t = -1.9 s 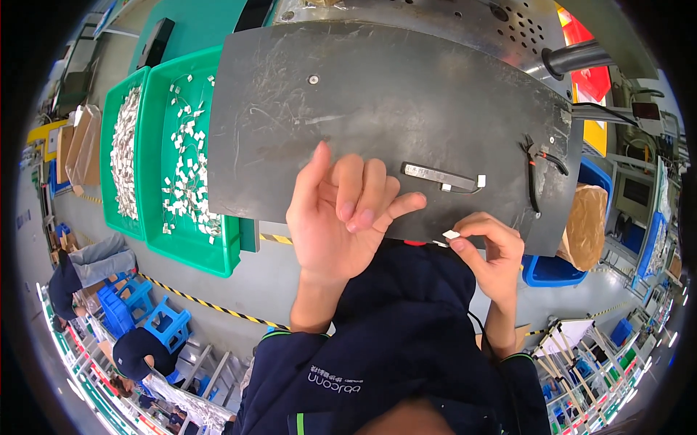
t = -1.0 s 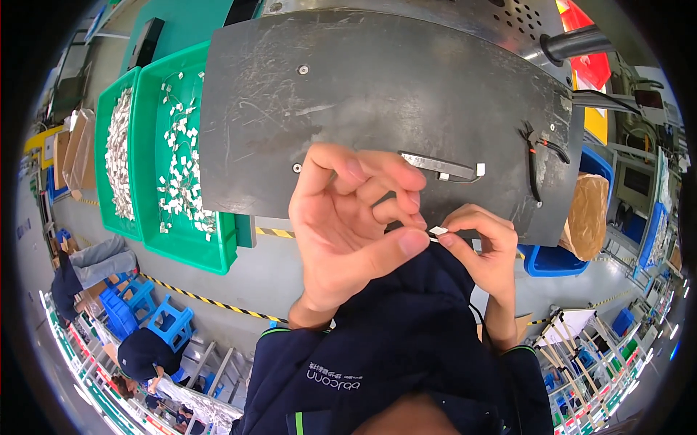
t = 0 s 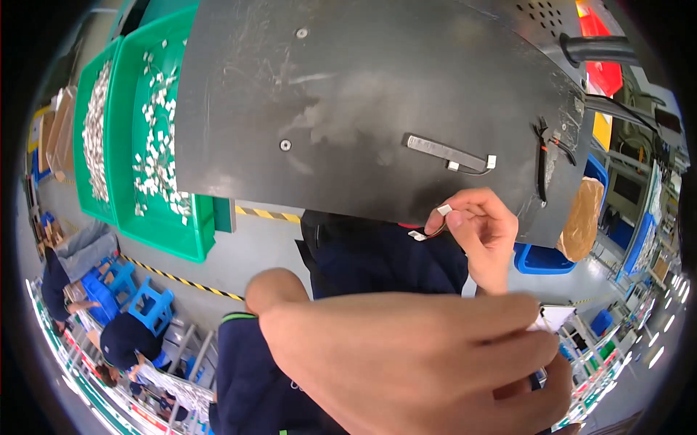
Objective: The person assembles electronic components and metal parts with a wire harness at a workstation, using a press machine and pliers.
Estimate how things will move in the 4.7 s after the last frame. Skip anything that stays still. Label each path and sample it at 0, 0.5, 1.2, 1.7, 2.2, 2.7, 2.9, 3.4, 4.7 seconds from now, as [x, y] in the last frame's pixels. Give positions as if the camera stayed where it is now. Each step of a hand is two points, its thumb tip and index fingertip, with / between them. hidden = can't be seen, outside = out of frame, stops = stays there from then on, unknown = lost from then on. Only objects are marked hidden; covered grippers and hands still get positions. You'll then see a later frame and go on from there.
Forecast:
slotted metal bar: [446, 153] [446, 153] [448, 141] [443, 149] [442, 145] [443, 139] stops
short wire with white connectors: [436, 228] [449, 216] [428, 192] [420, 184] [421, 181] [422, 171] [422, 170] [420, 173] hidden
short wire with white connectors: [475, 173] [475, 173] [480, 143] [472, 152] [466, 204] [509, 151] [499, 149] [482, 148] [444, 153]
left hand: [468, 402]/[512, 381] [431, 277]/[459, 258] [416, 160]/[418, 144] [412, 163]/[410, 144] [413, 155]/[408, 139] [417, 152]/[404, 142] [416, 151]/[404, 141] [412, 155]/[402, 146] [428, 155]/[427, 148]
right hand: [444, 218]/[441, 205] [457, 210]/[453, 198] [445, 165]/[453, 161] [491, 148]/[485, 133] [490, 200]/[492, 193] [492, 164]/[486, 159] [476, 149]/[476, 143] [458, 149]/[459, 143] [448, 158]/[446, 145]

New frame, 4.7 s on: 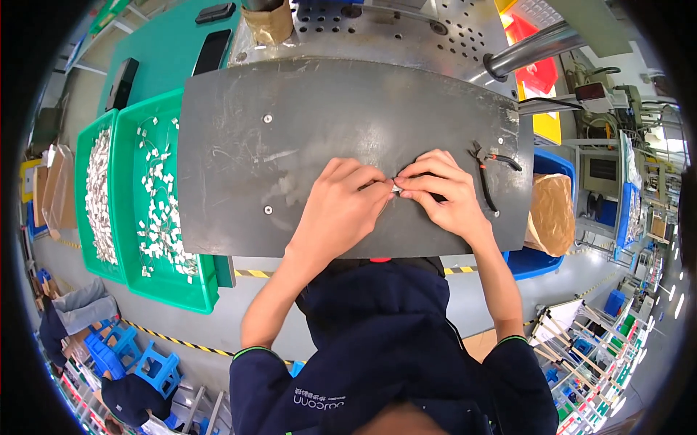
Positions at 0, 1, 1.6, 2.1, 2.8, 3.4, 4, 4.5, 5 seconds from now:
slotted metal bar: [393, 181] [385, 98] [390, 99] [392, 100] [396, 100] [398, 100] [392, 96] stops
short wire with white connectors: hidden [368, 124] [378, 114] [378, 109] [369, 112] [378, 111] [364, 103] stops
short wire with white connectors: [401, 190] [413, 110] [403, 109] [402, 110] [422, 112] [422, 108] stops
grooved metal die base: hidden hidden hidden hidden hidden hidden hidden [390, 192] [401, 162]
square metal die block: hidden hidden hidden hidden hidden hidden outside [397, 184] [443, 145]
left hand: [387, 195]/[385, 189] [368, 86]/[369, 73] [381, 117]/[373, 110] [373, 114]/[371, 108] [368, 115]/[372, 93] [387, 109]/[385, 95] [339, 94]/[342, 75] [359, 202]/[373, 163] [364, 188]/[366, 149]
right hand: [406, 194]/[402, 183] [406, 114]/[409, 101] [403, 118]/[407, 110] [408, 119]/[411, 111] [413, 121]/[413, 89] [414, 57]/[423, 24] outside [382, 203]/[391, 156] [425, 169]/[445, 124]

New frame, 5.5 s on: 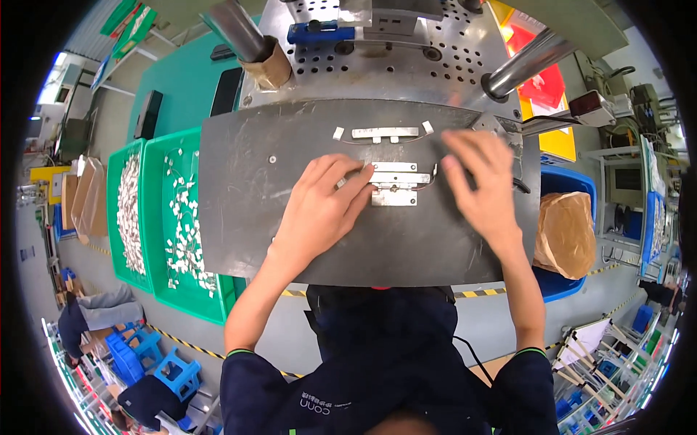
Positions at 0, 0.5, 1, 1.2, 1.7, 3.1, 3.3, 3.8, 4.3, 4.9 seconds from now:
slotted metal bar: [386, 132] [386, 132] [385, 133] [383, 139] [395, 165] [393, 177] [393, 177] [394, 178] [408, 179] [400, 182]
slotted metal bar: [400, 177] [394, 198] [391, 230] stops
short wire with white connectors: [356, 142] [356, 142] [376, 142] [374, 148] hidden [373, 188] [357, 185] hidden hidden hidden
short wire with white connectors: [415, 138] [415, 138] [397, 142] [396, 147] [427, 174] [427, 182] stops
short wire with white connectors: hidden [378, 208] [358, 237] stops
short wire with white connectors: [426, 184] [412, 207] [422, 237] stops
left hand: [369, 197]/[370, 169] [350, 213]/[363, 197] [364, 143]/[363, 130] [357, 151]/[362, 138] [372, 183]/[385, 168] [370, 187]/[387, 168] [370, 186]/[386, 167] [384, 184]/[384, 174] [376, 186]/[372, 176] [393, 183]/[386, 173]
right hand: [451, 163]/[453, 139] [428, 206]/[426, 188] [412, 139]/[411, 130] [412, 147]/[402, 136] [421, 184]/[413, 166] [422, 182]/[412, 162] [422, 186]/[410, 167] [410, 183]/[408, 175] [449, 201]/[461, 169] [473, 208]/[507, 167]

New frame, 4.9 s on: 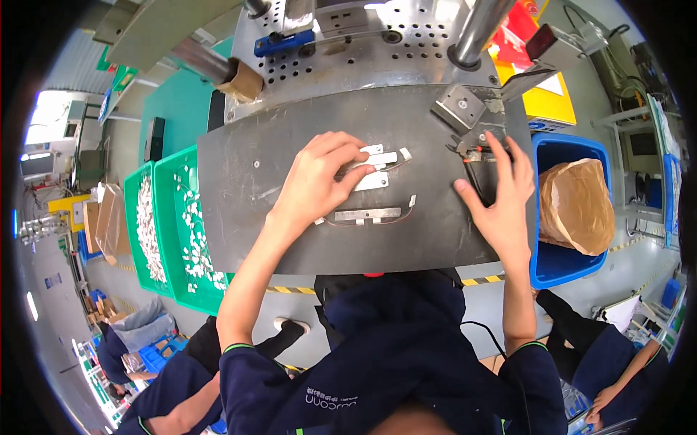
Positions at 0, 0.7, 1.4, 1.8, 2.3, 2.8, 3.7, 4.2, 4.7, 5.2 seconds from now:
grooved metal die base: [370, 171] [370, 171] [370, 171] [370, 171] [370, 171] [370, 171] [370, 171] [370, 171] [372, 163] [374, 155]
square metal die block: [460, 109] [459, 117] [467, 143] [464, 143] [485, 179] [423, 193] [383, 257] [378, 263] [369, 172] [377, 174]
black and orange pliers: [475, 164] [512, 157] [493, 168] [570, 227] [533, 213] [468, 220] [487, 179] [465, 161] stops
left hand: [368, 169]/[360, 161] [444, 137]/[464, 100] [452, 162]/[459, 126] [447, 160]/[454, 122] [487, 206]/[482, 165] [446, 223]/[422, 188] [378, 273]/[388, 236] [368, 283]/[368, 245] [365, 198]/[361, 149] [359, 196]/[366, 152]
right hand: [460, 184]/[488, 136] [504, 167]/[513, 171] [484, 177]/[493, 186] [586, 214]/[567, 219] [526, 222]/[515, 243] [454, 231]/[463, 241] [492, 194]/[502, 171] [399, 279]/[379, 265] [398, 200]/[379, 175] [399, 196]/[383, 157]

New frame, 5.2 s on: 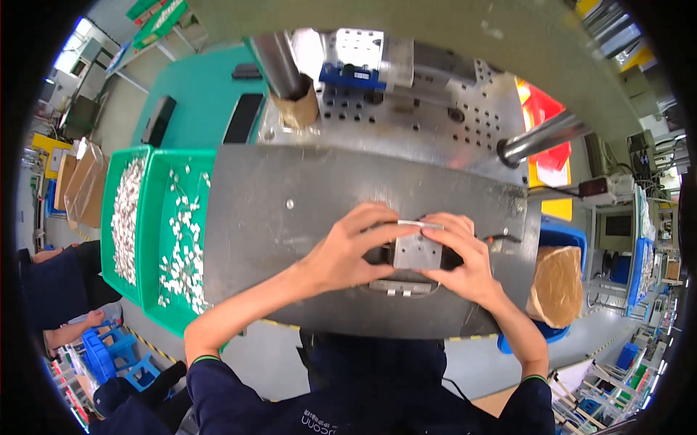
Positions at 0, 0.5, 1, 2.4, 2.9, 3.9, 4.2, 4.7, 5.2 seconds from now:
short wire with white connectors: [377, 290] [377, 290] [377, 290] [377, 290] [377, 290] [365, 294] [369, 319] [352, 340] [362, 348]
square metal die block: [418, 250] [441, 74] [459, 82] hidden hidden hidden hidden hidden hidden
left hand: [386, 261]/[414, 226] [440, 75]/[434, 47] [384, 173]/[391, 166] [412, 180]/[416, 170] [306, 367]/[292, 362] [347, 283]/[342, 276] [360, 319]/[368, 307] [348, 339]/[355, 328] [353, 347]/[359, 334]
right hand: [421, 268]/[423, 232] [449, 78]/[457, 61] [432, 82]/[451, 64] [461, 52]/[467, 42] [457, 375]/[460, 372] [373, 371]/[381, 365] [371, 335]/[378, 327] [357, 344]/[359, 340] [356, 348]/[356, 339]

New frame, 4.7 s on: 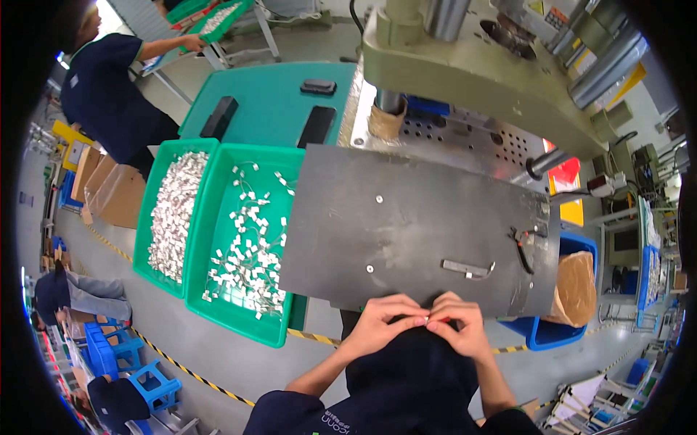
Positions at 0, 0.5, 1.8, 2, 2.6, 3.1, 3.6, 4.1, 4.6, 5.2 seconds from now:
short wire with white connectors: [426, 319] [432, 327] [474, 302] [470, 294] [448, 285] [448, 283] [448, 283] [448, 282] [446, 279] [441, 282]
short wire with white connectors: [484, 277] [484, 277] [484, 255] [479, 257] [485, 259] [485, 256] [485, 265] [483, 292] [476, 253] [473, 281]
left hand: [420, 320]/[426, 310] [424, 328]/[429, 316] [467, 274]/[468, 260] [452, 270]/[459, 258] [447, 274]/[448, 260] [447, 275]/[447, 258] [448, 275]/[448, 258] [445, 271]/[441, 263] [440, 267]/[439, 258] [436, 270]/[436, 257]
right hand: [427, 325]/[429, 321] [420, 334]/[420, 325] [482, 291]/[482, 286] [483, 284]/[483, 277] [464, 272]/[467, 266] [466, 270]/[474, 265] [496, 256]/[493, 248] [489, 302]/[490, 298] [466, 266]/[467, 261] [477, 272]/[477, 250]

